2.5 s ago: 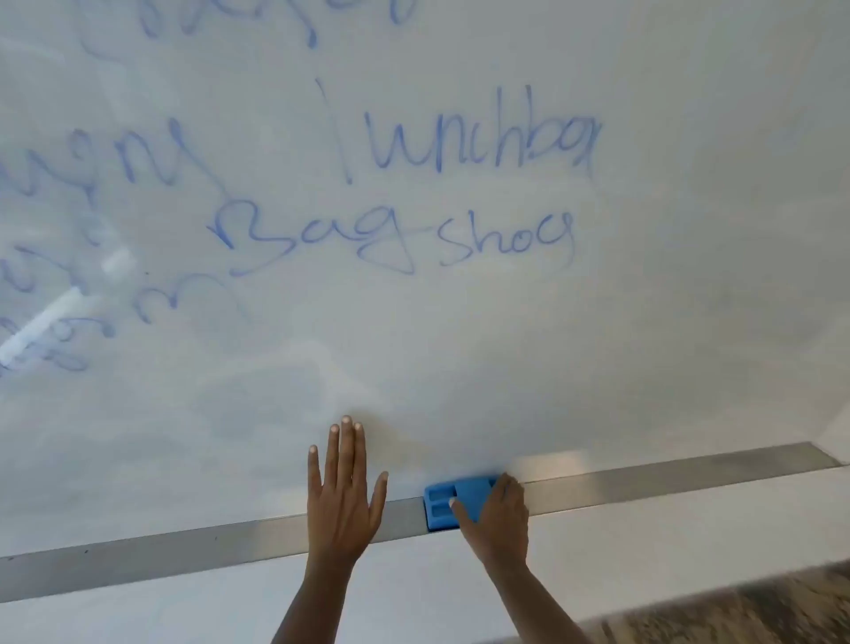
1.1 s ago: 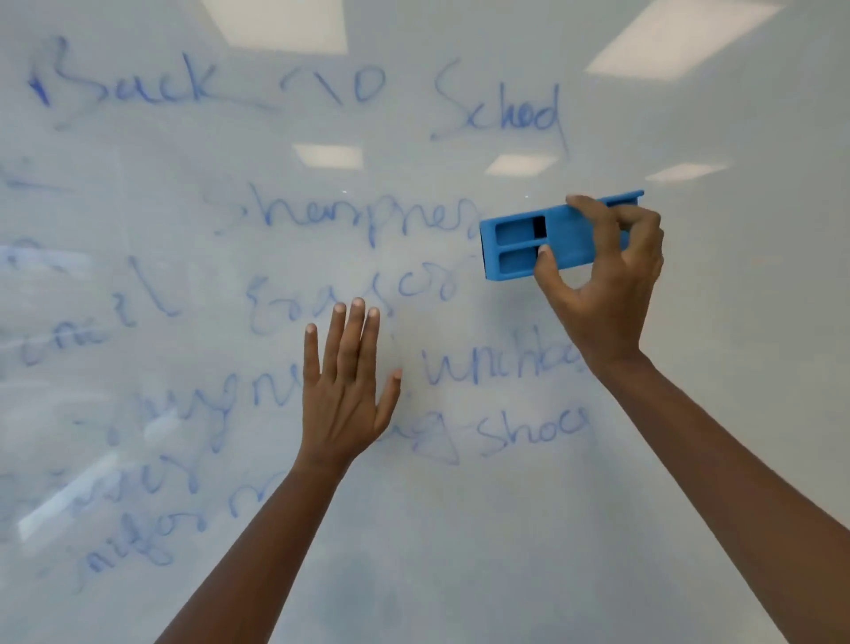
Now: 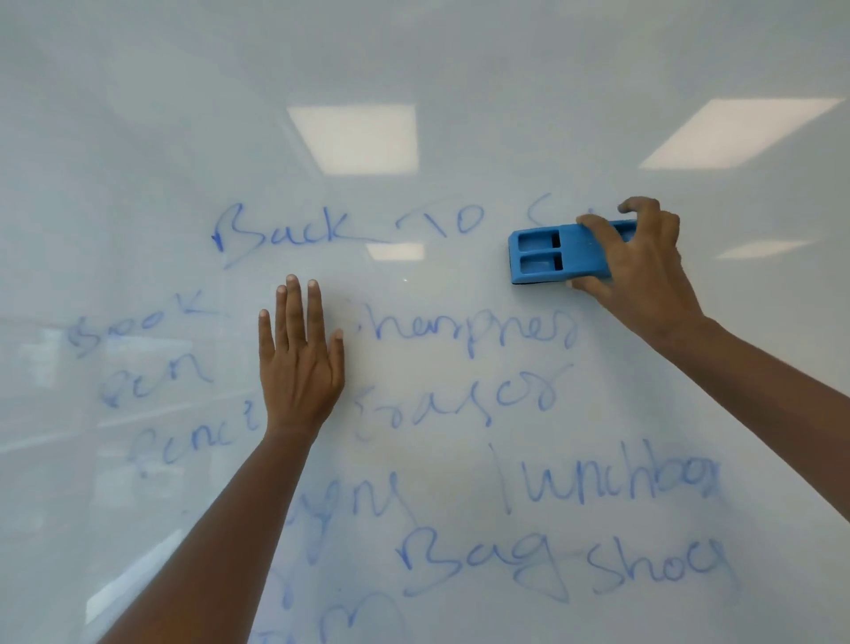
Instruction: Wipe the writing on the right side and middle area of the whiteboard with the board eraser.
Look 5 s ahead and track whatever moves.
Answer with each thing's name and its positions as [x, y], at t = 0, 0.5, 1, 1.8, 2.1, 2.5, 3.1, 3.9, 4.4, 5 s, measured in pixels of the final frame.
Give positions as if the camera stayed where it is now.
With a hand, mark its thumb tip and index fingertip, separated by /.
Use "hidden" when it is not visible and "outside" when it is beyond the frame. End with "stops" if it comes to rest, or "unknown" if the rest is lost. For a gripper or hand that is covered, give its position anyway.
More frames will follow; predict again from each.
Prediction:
blue board eraser: [579, 251] [630, 182] [547, 369] [699, 226] [549, 313] [622, 208] [552, 192] [405, 286] [405, 301] [472, 359]
left hand: [334, 329]/[306, 285] [338, 314]/[300, 271] [340, 307]/[302, 269] [340, 309]/[304, 269] [339, 308]/[304, 270] [339, 311]/[305, 271] [337, 310]/[305, 272] [331, 310]/[304, 272] [306, 313]/[294, 270] [320, 315]/[297, 271]
right hand: [577, 280]/[592, 219] [617, 206]/[657, 139] [544, 381]/[526, 339] [677, 238]/[711, 190] [549, 328]/[544, 285] [599, 222]/[619, 173] [534, 207]/[555, 152] [410, 313]/[392, 268] [408, 328]/[388, 281] [472, 380]/[456, 341]

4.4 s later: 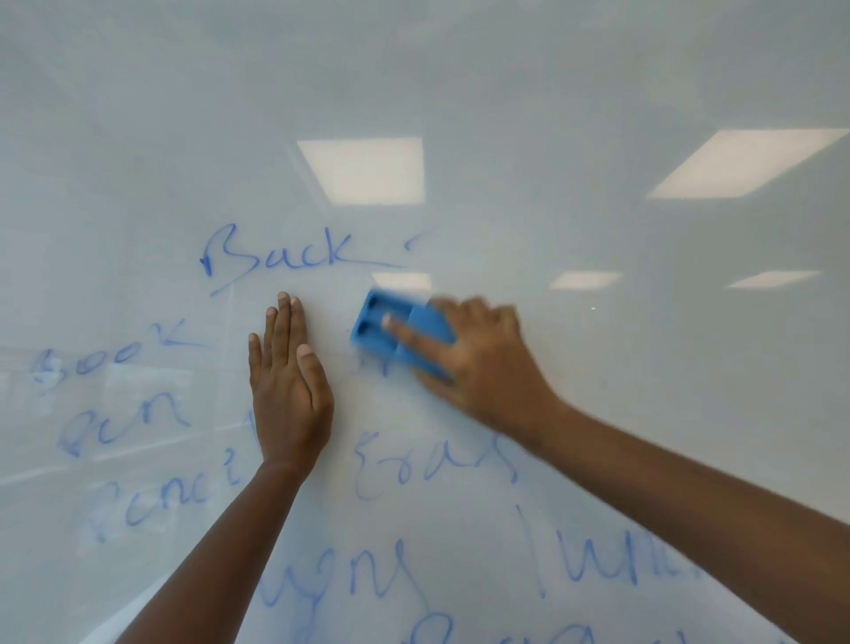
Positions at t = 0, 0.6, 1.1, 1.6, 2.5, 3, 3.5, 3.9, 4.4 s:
blue board eraser: [414, 333] [495, 403] [634, 281] outside [696, 565] outside [849, 470] outside [637, 582]
left hand: [300, 347]/[288, 298] [315, 348]/[292, 299] [313, 347]/[292, 299] [311, 348]/[294, 300] [316, 349]/[294, 300] [321, 357]/[296, 309] stops
right hand: [417, 364]/[396, 309] [494, 427]/[476, 381] [613, 300]/[627, 247] [584, 618]/[532, 592] [713, 557]/[665, 543] outside [834, 487]/outside outside [619, 618]/[617, 553]

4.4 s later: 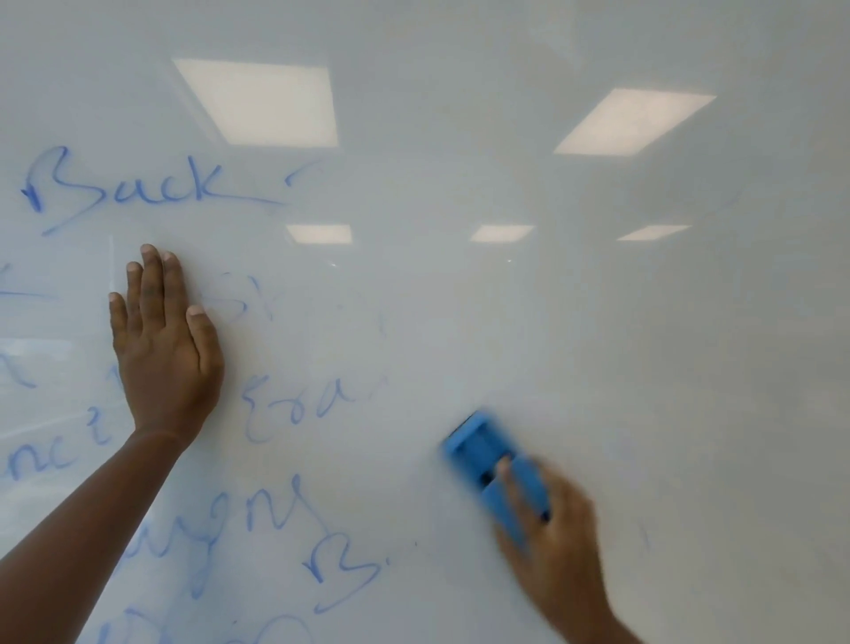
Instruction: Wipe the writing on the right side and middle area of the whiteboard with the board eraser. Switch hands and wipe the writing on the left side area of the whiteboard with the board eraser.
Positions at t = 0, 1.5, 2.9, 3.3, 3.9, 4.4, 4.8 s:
blue board eraser: [502, 478] [308, 480] [386, 271] [369, 279] [327, 336] [159, 146] [332, 318]
left hand: [189, 304]/[161, 252] [187, 306]/[162, 252] [291, 290]/[263, 221] [361, 301]/[349, 232] [319, 351]/[301, 289] [175, 179]/[105, 104] [314, 335]/[322, 274]
right hand: [487, 507]/[489, 457] [343, 483]/[295, 472] [398, 307]/[386, 258] [421, 274]/[406, 238] [450, 256]/[456, 209] stops

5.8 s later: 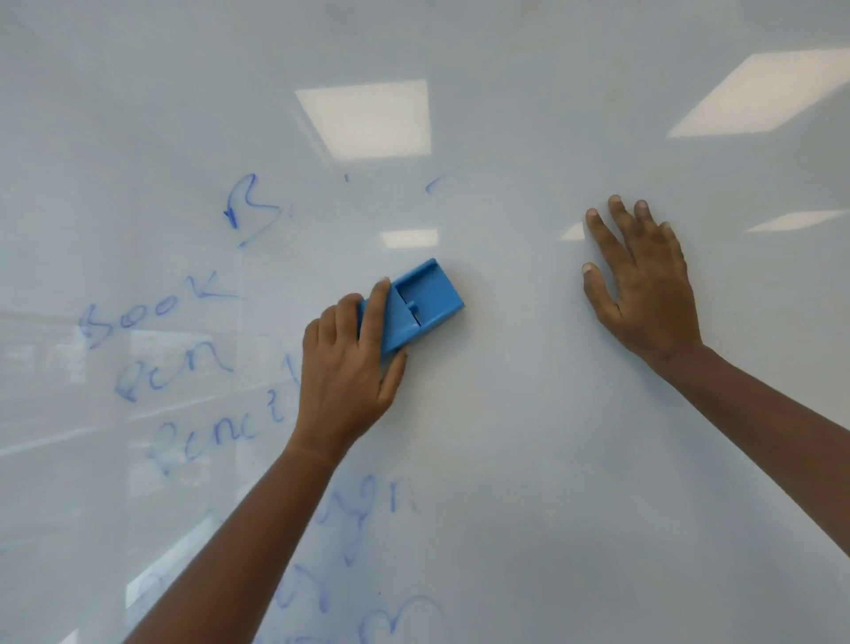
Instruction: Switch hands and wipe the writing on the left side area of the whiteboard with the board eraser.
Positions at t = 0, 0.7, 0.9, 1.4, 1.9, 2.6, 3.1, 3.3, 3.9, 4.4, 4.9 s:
blue board eraser: [404, 311] [439, 488] [385, 391] [377, 311] [288, 182] [303, 171] [443, 183] [264, 189] [311, 197] [261, 237] [359, 293]
left hand: [397, 342]/[371, 286] [427, 498]/[431, 442] [381, 417]/[349, 363] [378, 336]/[351, 279] [314, 189]/[240, 171] [330, 177]/[266, 162] [448, 212]/[409, 149] [283, 204]/[219, 168] [328, 217]/[271, 172] [286, 250]/[223, 221] [357, 320]/[329, 266]

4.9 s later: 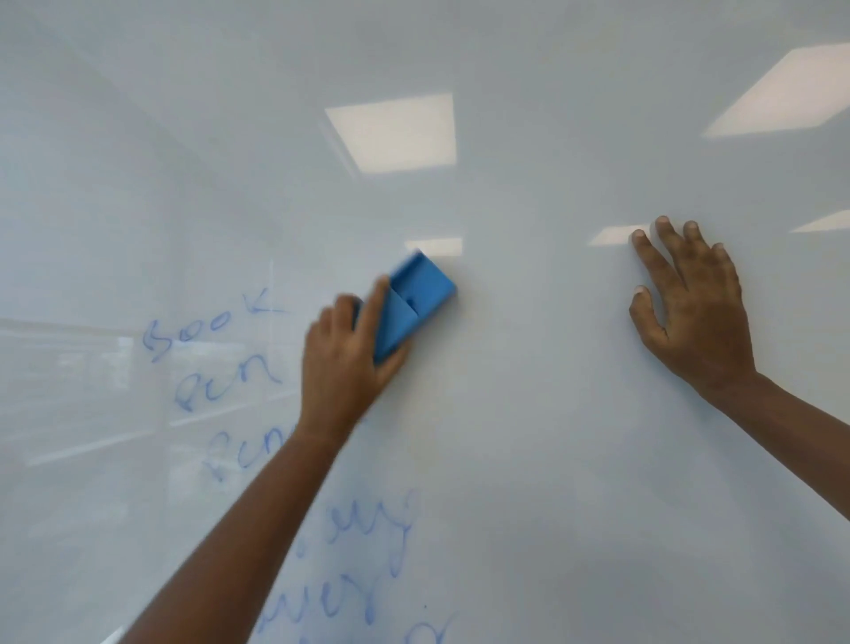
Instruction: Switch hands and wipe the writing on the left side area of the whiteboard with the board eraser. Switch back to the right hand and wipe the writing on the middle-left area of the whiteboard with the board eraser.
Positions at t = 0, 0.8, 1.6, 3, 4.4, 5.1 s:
blue board eraser: [402, 307] [452, 479] [468, 280] [393, 437] [349, 370] [321, 306]
left hand: [400, 333]/[373, 281] [450, 492]/[446, 435] [275, 414]/[243, 372] [277, 447]/[262, 401] [211, 445]/[197, 395] [163, 443]/[141, 413]
right hand: [642, 287]/[643, 236] [485, 410]/[461, 351] [467, 303]/[457, 270] [417, 446]/[384, 431] [381, 389]/[343, 365] [344, 331]/[308, 296]

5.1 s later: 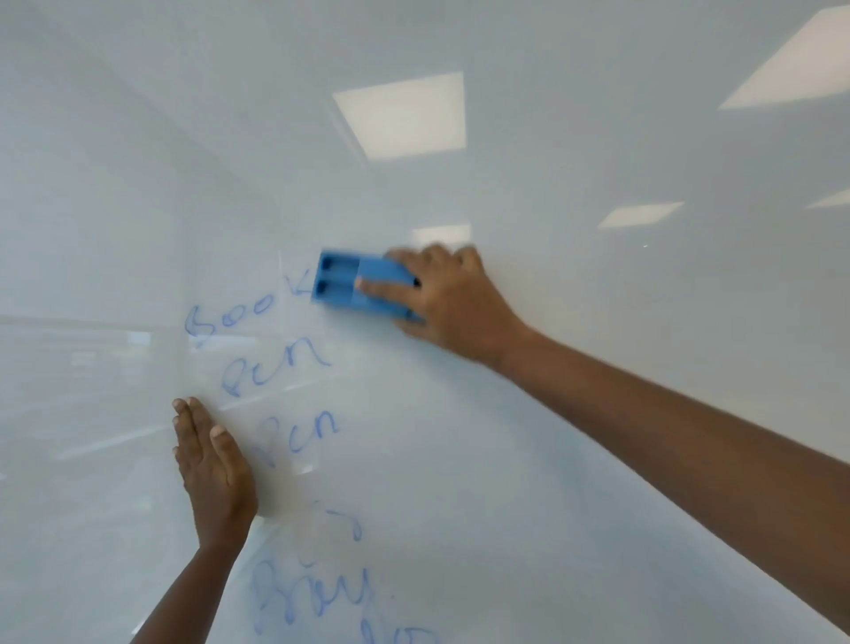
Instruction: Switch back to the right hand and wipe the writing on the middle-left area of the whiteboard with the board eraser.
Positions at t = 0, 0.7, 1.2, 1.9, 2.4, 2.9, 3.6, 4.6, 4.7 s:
blue board eraser: [371, 284] [335, 312] [325, 523] [362, 635] [428, 366] [399, 627] [335, 515] [290, 237] [284, 261]
left hand: [214, 428]/[188, 400] [207, 440]/[187, 401] [191, 441]/[187, 401] [210, 450]/[191, 408] [216, 451]/[193, 409] [228, 447]/[191, 410] [224, 447]/[195, 411] [189, 457]/[191, 410] [186, 455]/[192, 411]
right hand: [395, 310]/[357, 274] [360, 333]/[317, 309] [355, 514]/[325, 520] [378, 620]/[357, 605] [445, 395]/[424, 356] [415, 592]/[399, 609] [371, 494]/[336, 505] [318, 254]/[287, 216] [310, 298]/[282, 263]

